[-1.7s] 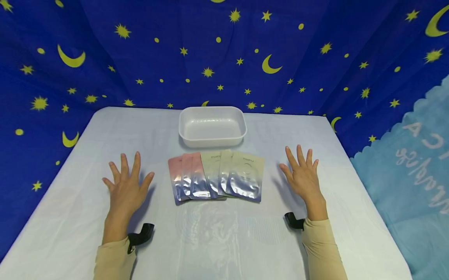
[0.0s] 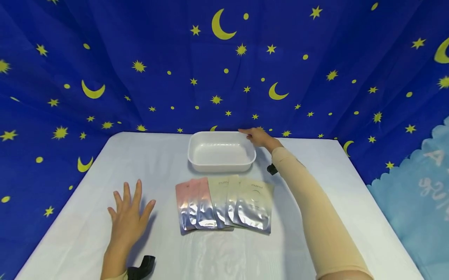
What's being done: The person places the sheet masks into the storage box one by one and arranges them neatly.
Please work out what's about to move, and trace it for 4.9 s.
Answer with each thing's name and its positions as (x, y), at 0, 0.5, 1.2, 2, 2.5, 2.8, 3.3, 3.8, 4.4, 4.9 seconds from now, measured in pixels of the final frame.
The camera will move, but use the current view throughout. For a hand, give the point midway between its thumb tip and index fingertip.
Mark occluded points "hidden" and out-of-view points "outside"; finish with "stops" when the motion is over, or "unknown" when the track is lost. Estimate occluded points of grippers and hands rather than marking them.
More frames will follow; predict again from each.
white plastic storage box: (222, 152) (253, 153) (311, 186) (309, 204) stops
cream and blue sheet mask packet: (254, 205) (254, 205) (254, 205) (254, 205) (254, 205) (254, 205) (256, 199) (253, 189) (298, 193) (299, 207)
left hand: (144, 191) (144, 190) (145, 188) (181, 194) (237, 210) (243, 210) (243, 209) (239, 198) (282, 205) (293, 217)
right hand: (242, 134) (281, 145) (342, 199) (340, 224) stops

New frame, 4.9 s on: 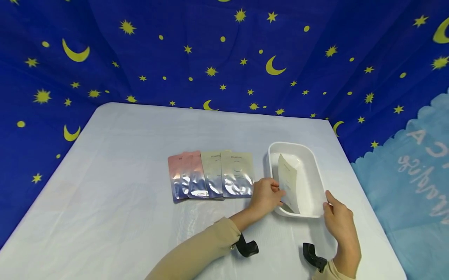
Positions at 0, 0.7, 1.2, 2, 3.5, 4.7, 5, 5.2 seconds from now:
cream and blue sheet mask packet: (237, 174) (237, 174) (237, 174) (238, 174) (271, 159) (287, 187) stops
left hand: (282, 192) (246, 176) (224, 180) (227, 184) (255, 172) (271, 184) (247, 175) (224, 175)

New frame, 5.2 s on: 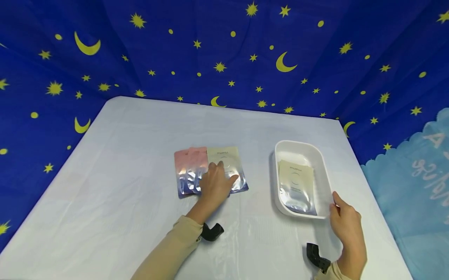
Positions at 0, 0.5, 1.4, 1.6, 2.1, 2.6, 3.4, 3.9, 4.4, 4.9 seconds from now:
cream and blue sheet mask packet: (229, 167) (225, 168) (227, 169) (228, 168) (247, 147) (288, 170) (297, 185) stops
pink and blue sheet mask packet: (201, 166) (201, 166) (201, 166) (201, 166) (201, 166) (201, 166) (201, 166) (201, 166) (213, 170) (213, 169)
left hand: (230, 172) (214, 181) (212, 179) (214, 176) (230, 162) (271, 179) (270, 179) (205, 167) (201, 183) (198, 178)

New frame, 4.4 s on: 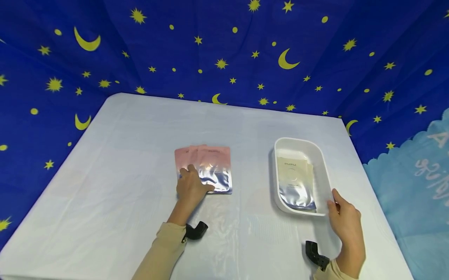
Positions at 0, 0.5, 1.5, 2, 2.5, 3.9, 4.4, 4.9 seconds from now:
pink and blue sheet mask packet: (214, 169) (214, 167) (255, 153) (297, 174) (292, 179) stops
pink and blue sheet mask packet: (192, 157) (192, 157) (192, 157) (192, 157) (192, 157) (192, 157) (202, 169) (208, 167)
left hand: (202, 181) (198, 176) (237, 165) (282, 183) (285, 188) (192, 173) (190, 179) (191, 175)

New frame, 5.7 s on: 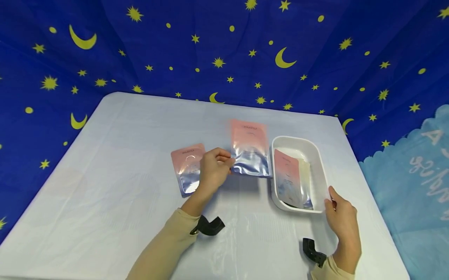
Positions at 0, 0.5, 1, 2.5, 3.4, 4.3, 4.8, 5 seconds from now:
pink and blue sheet mask packet: (250, 149) (283, 169) (295, 181) stops
pink and blue sheet mask packet: (189, 169) (189, 169) (189, 169) (193, 166) (192, 163) (271, 162) (291, 168) (296, 175)
left hand: (232, 159) (267, 174) (276, 179) (186, 180) (177, 172) (253, 170) (275, 174) (284, 179)

